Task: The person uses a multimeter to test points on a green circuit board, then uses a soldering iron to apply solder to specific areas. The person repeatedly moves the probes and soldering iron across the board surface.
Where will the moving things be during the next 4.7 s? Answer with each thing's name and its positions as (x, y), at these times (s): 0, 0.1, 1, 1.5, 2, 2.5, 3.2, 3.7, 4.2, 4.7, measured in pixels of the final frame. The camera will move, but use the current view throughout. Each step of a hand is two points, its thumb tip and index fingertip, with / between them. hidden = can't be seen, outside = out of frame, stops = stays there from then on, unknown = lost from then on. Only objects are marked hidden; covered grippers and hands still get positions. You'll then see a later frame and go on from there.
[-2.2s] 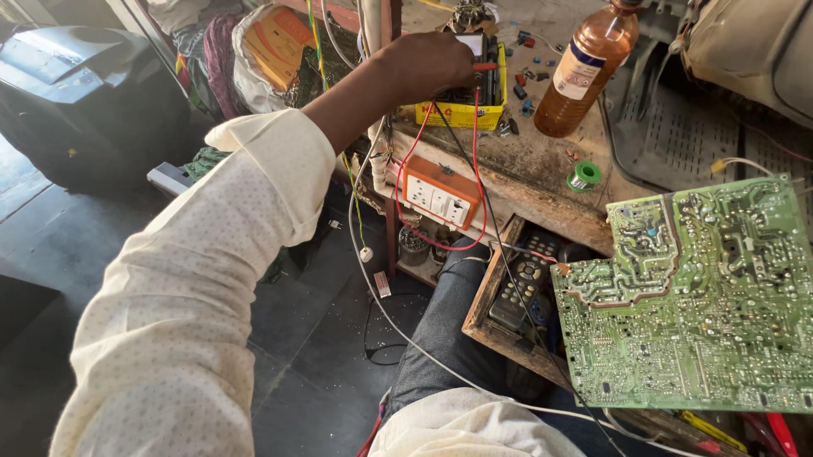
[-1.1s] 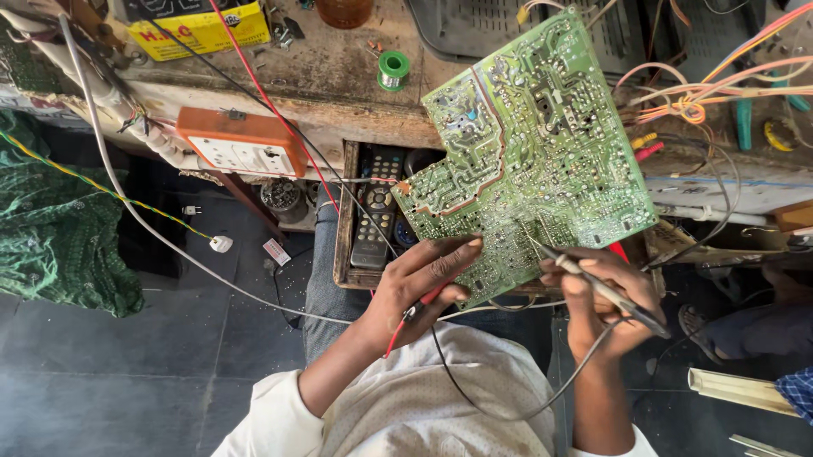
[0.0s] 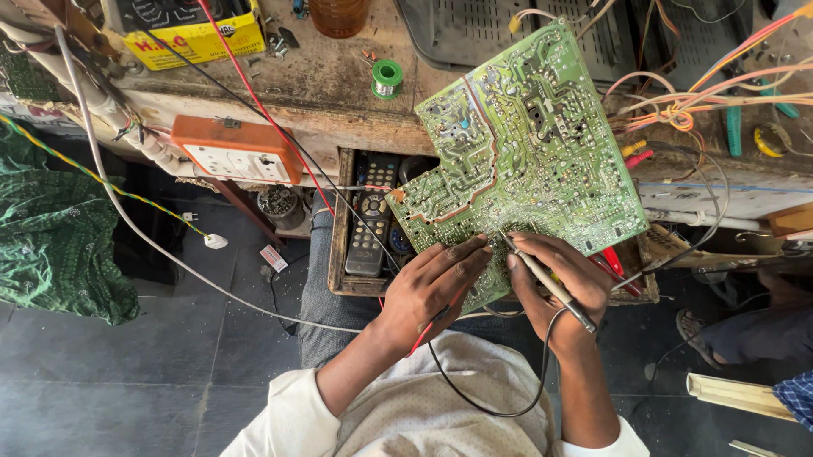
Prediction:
red multimeter probe: (442, 311) (440, 312) (436, 320) (435, 320) (426, 332) (426, 329) (428, 333) (432, 323) (412, 354) (361, 290)
left hand: (466, 288)/(487, 249) (464, 290)/(490, 249) (465, 287)/(488, 249) (462, 290)/(488, 248) (464, 285)/(486, 247) (468, 279)/(482, 246) (464, 289)/(482, 252) (468, 281)/(481, 251) (465, 306)/(477, 281) (384, 270)/(377, 251)

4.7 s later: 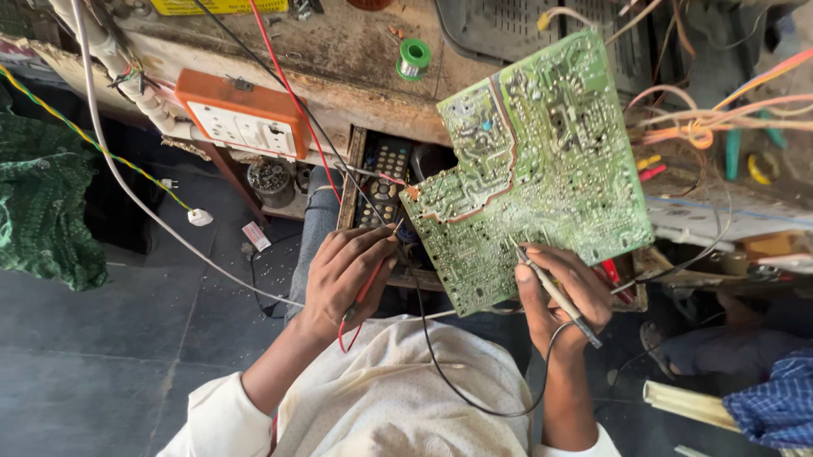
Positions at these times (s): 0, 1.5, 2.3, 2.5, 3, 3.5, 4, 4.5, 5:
red multimeter probe: (370, 279) (370, 284) (377, 353) (374, 352) (372, 355) (382, 353) stops
left hand: (394, 260)/(393, 241) (395, 256)/(393, 238) (422, 305)/(431, 273) (427, 297)/(429, 280) (432, 297)/(432, 285) (431, 298)/(438, 278) (436, 294)/(440, 279) stops

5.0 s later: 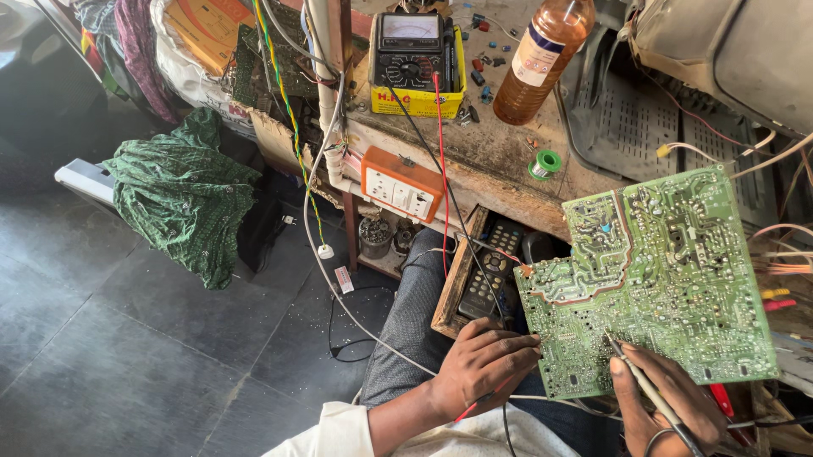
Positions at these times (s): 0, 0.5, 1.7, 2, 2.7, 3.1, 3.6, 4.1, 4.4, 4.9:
red multimeter probe: (471, 408) (471, 407) (472, 405) (464, 408) (465, 405) (464, 403) (487, 385) (481, 390) stops
beige pen-shaped probe with black lead: (656, 397) (654, 394) (656, 379) (643, 397) (641, 403) (640, 401) (642, 401) (655, 404) stops

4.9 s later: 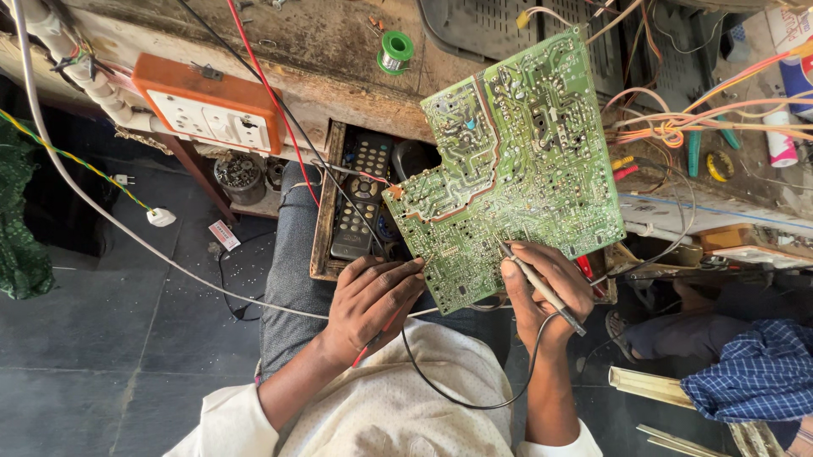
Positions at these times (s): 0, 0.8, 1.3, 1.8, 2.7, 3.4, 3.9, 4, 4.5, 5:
red multimeter probe: (380, 333) (380, 333) (419, 338) stops
left hand: (423, 288)/(422, 275) (422, 290)/(421, 276) (459, 286)/(480, 258) stops
right hand: (507, 261)/(517, 246) (505, 261)/(515, 246) (509, 263)/(518, 249) (509, 264)/(520, 249) (511, 262)/(524, 249) (511, 259)/(524, 245) (512, 260)/(525, 247) (513, 260)/(525, 246) (514, 258)/(527, 245) (520, 255)/(534, 243)

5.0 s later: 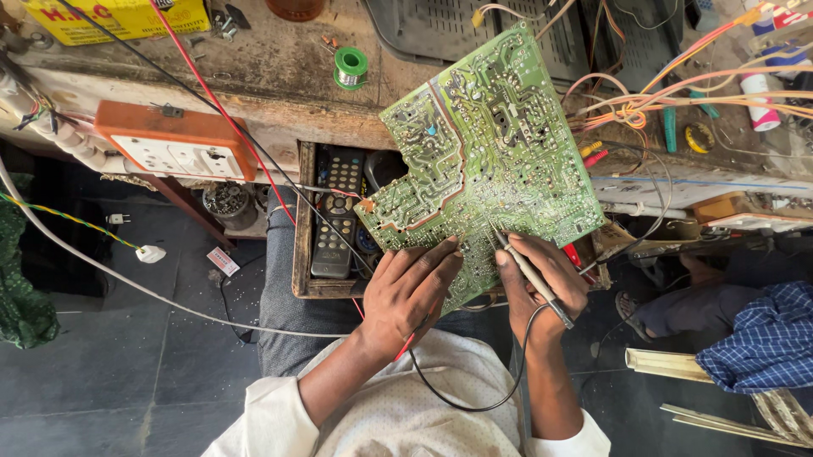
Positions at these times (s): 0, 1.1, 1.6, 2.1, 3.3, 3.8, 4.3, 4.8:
beige pen-shaped probe with black lead: (531, 275) (549, 279) (554, 282) (552, 282) (550, 279) (563, 282) (557, 272) (557, 269)
right hand: (500, 250)/(513, 237) (520, 257)/(529, 242) (525, 257)/(531, 242) (522, 258)/(528, 243) (522, 253)/(528, 241) (529, 252)/(537, 238) stops

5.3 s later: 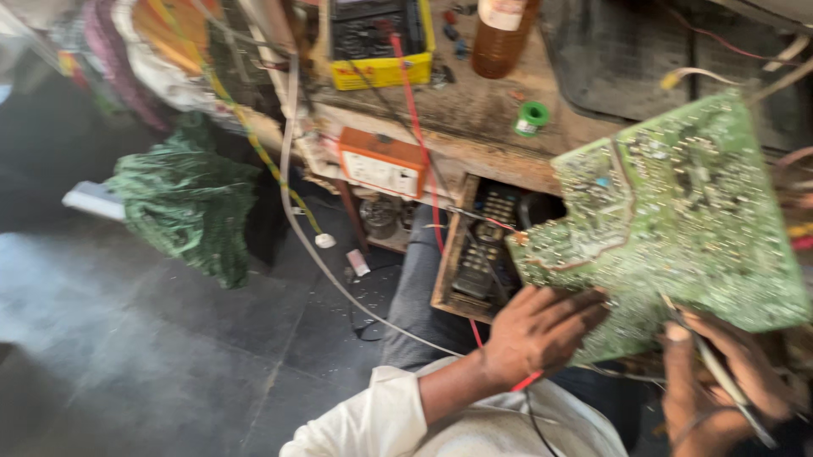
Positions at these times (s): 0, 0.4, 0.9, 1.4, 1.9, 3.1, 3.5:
beige pen-shaped probe with black lead: (715, 367) (698, 369) (701, 368) (709, 362) (694, 363) (696, 365) (701, 368)
right hand: (675, 329)/(684, 319) (665, 330)/(676, 318) (668, 327)/(681, 317) (666, 325)/(680, 308) (661, 322)/(672, 314) (664, 325)/(677, 313) (667, 329)/(677, 316)

